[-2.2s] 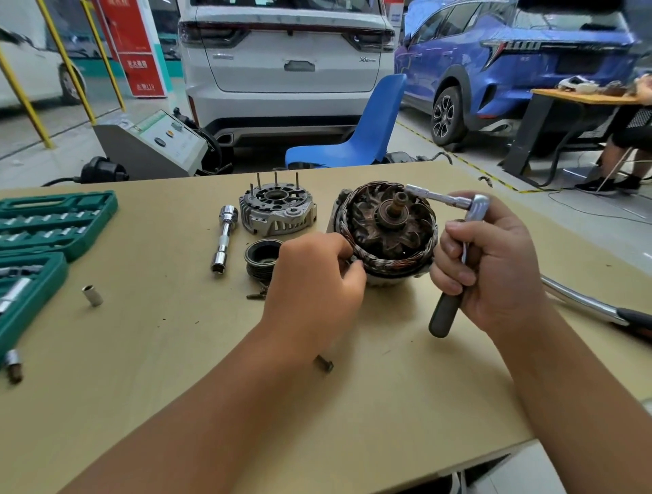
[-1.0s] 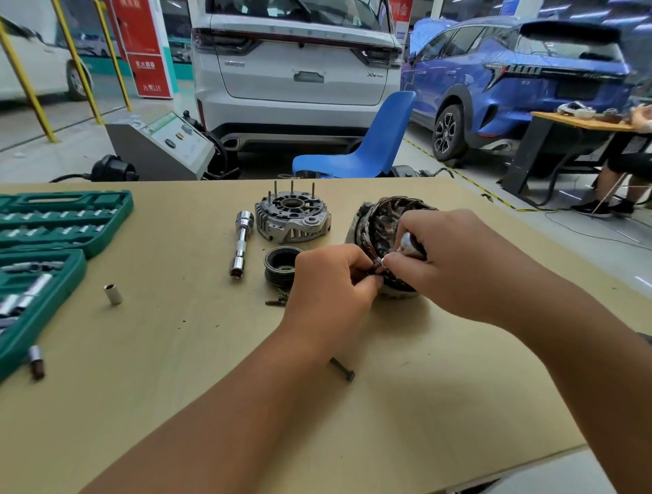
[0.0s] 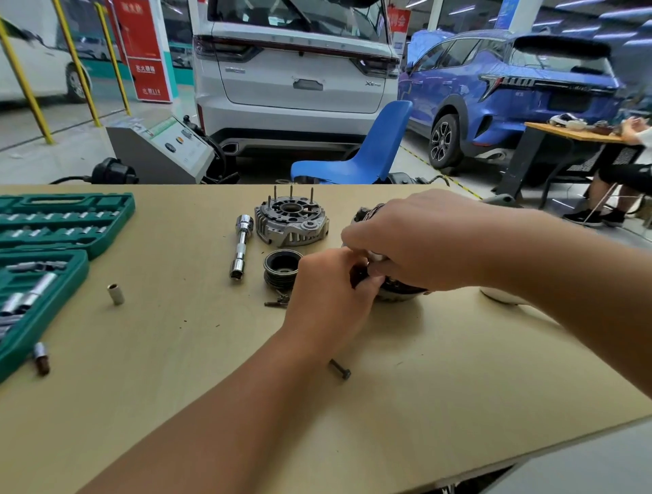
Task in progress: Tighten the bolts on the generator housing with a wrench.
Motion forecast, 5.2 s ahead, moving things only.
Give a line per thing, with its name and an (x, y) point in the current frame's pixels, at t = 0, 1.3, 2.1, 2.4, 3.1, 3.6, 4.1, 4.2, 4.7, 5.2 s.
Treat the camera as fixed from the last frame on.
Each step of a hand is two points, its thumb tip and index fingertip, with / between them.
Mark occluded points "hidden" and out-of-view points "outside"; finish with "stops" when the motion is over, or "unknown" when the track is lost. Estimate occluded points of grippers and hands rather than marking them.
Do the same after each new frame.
small ratchet wrench with black handle: (376, 256) (425, 259) (415, 286) (422, 284) (427, 240) (425, 249) (407, 282) (435, 250) (488, 311) (468, 298)
generator housing with rotor and copper windings: (391, 275) (397, 240) (398, 237) (400, 240) (399, 254) (398, 254) (401, 241) (396, 254) (399, 251) (400, 250)
left hand: (378, 268)/(374, 277) (386, 255)/(382, 268) (376, 254)/(371, 271) (380, 252)/(373, 264) (382, 256)/(380, 262) (383, 252)/(376, 260) (389, 268)/(374, 269) (381, 283)/(363, 266) (370, 274)/(364, 276) (372, 273)/(367, 272)
right hand: (364, 263)/(371, 253) (432, 271)/(435, 263) (411, 301)/(409, 290) (413, 302)/(423, 288) (433, 247)/(433, 243) (429, 254)/(425, 249) (396, 291)/(417, 303) (423, 265)/(437, 278) (466, 312)/(470, 322) (453, 299)/(445, 319)

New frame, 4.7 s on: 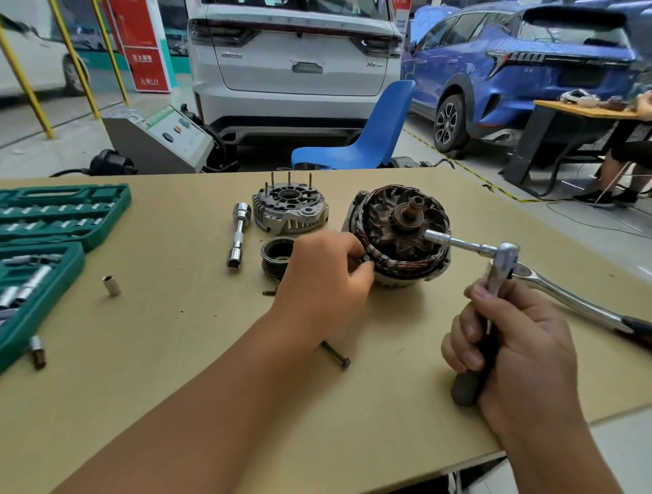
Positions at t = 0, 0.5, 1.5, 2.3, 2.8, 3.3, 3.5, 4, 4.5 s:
small ratchet wrench with black handle: (492, 295) (472, 283) (419, 229) (449, 196) (484, 149) (469, 183) (463, 190) (462, 193) (506, 168)
generator housing with rotor and copper windings: (399, 235) (400, 234) (396, 226) (399, 234) (409, 233) (423, 234) (424, 233) (426, 233) (425, 225)
hex-head housing bolt: hidden hidden hidden hidden (367, 238) (389, 206) stops
left hand: (369, 260)/(363, 262) (372, 258)/(367, 258) (379, 240)/(372, 247) (379, 257)/(359, 229) (372, 253)/(365, 212) (386, 207)/(388, 200) (375, 201)/(387, 198) (391, 204)/(394, 201) (388, 208)/(394, 198)
right hand: (469, 296)/(474, 307) (455, 283)/(447, 304) (419, 232)/(410, 236) (430, 207)/(440, 218) (467, 147)/(472, 156) (453, 188)/(453, 195) (447, 193)/(447, 196) (449, 205)/(446, 211) (495, 129)/(485, 117)

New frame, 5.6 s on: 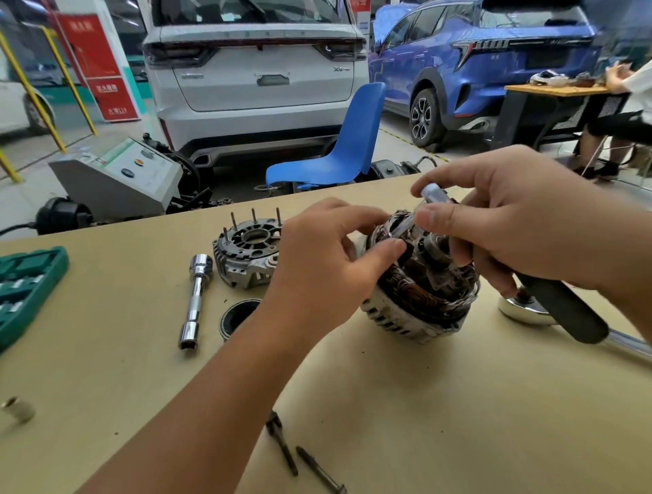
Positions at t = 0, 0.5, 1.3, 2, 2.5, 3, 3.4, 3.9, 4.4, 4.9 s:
small ratchet wrench with black handle: (479, 239) (435, 226) (343, 341) (312, 338) (315, 248) (299, 355) (302, 301) (311, 335) (323, 189) (460, 188)
generator housing with rotor and copper windings: (423, 280) (414, 292) (378, 252) (355, 243) (384, 288) (341, 237) (345, 311) (339, 239) (385, 277) (390, 279)
hex-head housing bolt: hidden hidden hidden hidden hidden hidden hidden hidden (313, 303) (333, 290)
left hand: (398, 243)/(391, 222) (401, 243)/(400, 237) (311, 293)/(317, 295) (304, 292)/(295, 306) (309, 294)/(305, 294) (301, 297)/(304, 298) (306, 294)/(304, 300) (306, 296)/(306, 295) (328, 314)/(313, 291) (322, 305)/(318, 296)
right hand: (416, 209)/(406, 195) (413, 245)/(382, 198) (311, 355)/(330, 331) (324, 322)/(335, 293) (360, 247)/(358, 243) (314, 313)/(320, 287) (316, 287)/(327, 286) (327, 289)/(339, 270) (322, 215)/(321, 209) (445, 180)/(450, 184)

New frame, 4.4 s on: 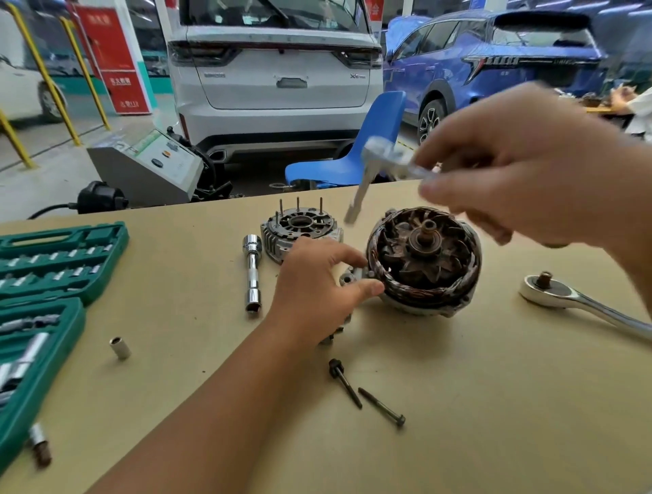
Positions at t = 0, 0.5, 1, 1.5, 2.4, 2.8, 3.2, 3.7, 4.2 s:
small ratchet wrench with black handle: (416, 170) (499, 184) (514, 189) (500, 198) (501, 199) (500, 199) (507, 200) (503, 211) (495, 215)
generator housing with rotor and copper windings: (421, 262) (424, 264) (445, 264) (441, 264) (441, 265) (448, 263) (441, 261) (444, 260) (449, 258)
hex-head housing bolt: (369, 274) (387, 263) (405, 253) (403, 256) (405, 255) hidden hidden hidden hidden
left hand: (381, 284)/(369, 264) (376, 276)/(370, 270) (404, 257)/(403, 249) (397, 258)/(393, 244) (406, 262)/(396, 248) (485, 303)/(407, 221) (428, 291)/(378, 214) (322, 341)/(321, 321) (314, 343)/(318, 332)
right hand: (413, 190)/(410, 186) (486, 176)/(491, 179) (500, 179)/(506, 185) (488, 187)/(493, 195) (489, 188)/(495, 196) (486, 190)/(495, 199) (490, 189)/(501, 196) (482, 196)/(494, 209) (472, 204)/(484, 215)

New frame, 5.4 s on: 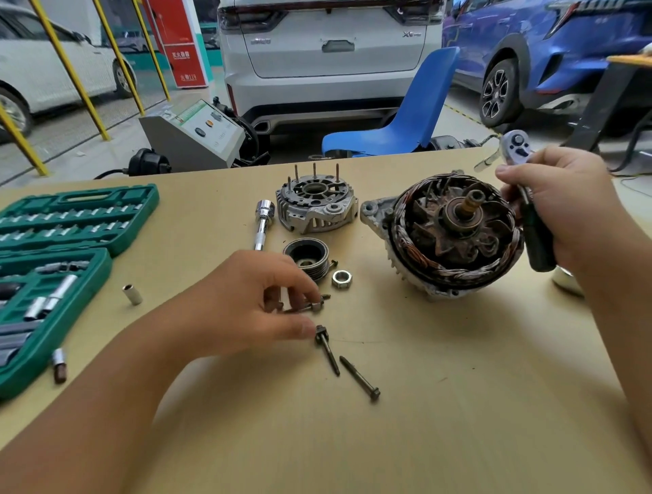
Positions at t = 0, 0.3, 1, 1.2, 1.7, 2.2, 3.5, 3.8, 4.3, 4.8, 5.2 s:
small ratchet wrench with black handle: (525, 188) (525, 188) (528, 196) (522, 196) (517, 203) (514, 205) (508, 208) (509, 209) (510, 211) (516, 201) (590, 149)
generator housing with rotor and copper windings: (451, 234) (450, 234) (446, 233) (443, 234) (441, 233) (430, 230) stops
long bolt with thick dark head: (328, 349) (331, 340) (393, 301) (408, 298) (409, 279) hidden (421, 281) (424, 283) (422, 282) stops
short bolt: (303, 309) hidden hidden hidden hidden (275, 296) stops
left hand: (314, 330)/(321, 304) (323, 338)/(331, 324) (373, 299)/(378, 279) (387, 285)/(391, 263) (388, 268)/(378, 256) (402, 277)/(391, 276) (438, 287)/(411, 269) (428, 288)/(415, 269) (412, 287)/(406, 277) (419, 286)/(403, 289) (419, 282)/(411, 271)
right hand: (494, 170)/(506, 180) (493, 170)/(505, 178) (499, 174)/(502, 180) (494, 171)/(493, 182) (488, 181)/(493, 196) (481, 179)/(489, 194) (481, 183)/(499, 196) (480, 184)/(499, 198) (479, 186)/(499, 202) (489, 173)/(491, 185) (564, 159)/(561, 164)

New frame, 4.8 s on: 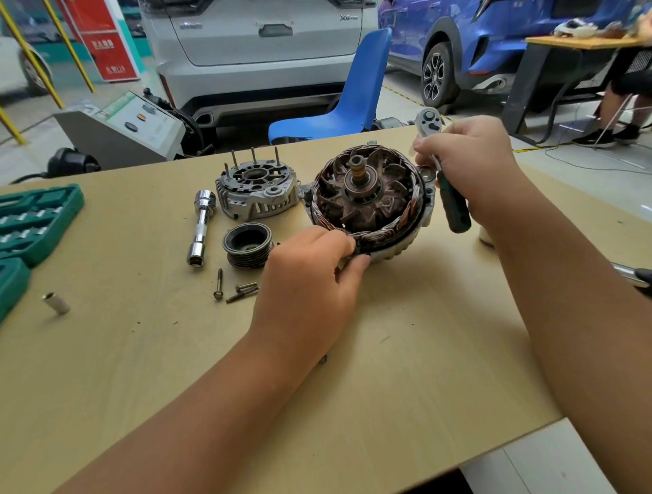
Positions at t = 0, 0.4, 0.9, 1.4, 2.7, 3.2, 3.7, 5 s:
small ratchet wrench with black handle: (440, 168) (482, 109) (405, 195) (393, 203) hidden hidden (368, 199) (325, 211)
generator housing with rotor and copper windings: (369, 201) (353, 198) stops
left hand: (358, 256)/(342, 260) (356, 251)/(348, 241) (354, 249)/(346, 237) (357, 252)/(353, 242) (351, 225)/(354, 228) (357, 236)/(346, 232) (354, 231)/(351, 235) (346, 235)/(350, 232)
right hand: (414, 144)/(418, 155) (462, 119)/(462, 125) (394, 213)/(398, 217) (371, 216)/(406, 228) unknown

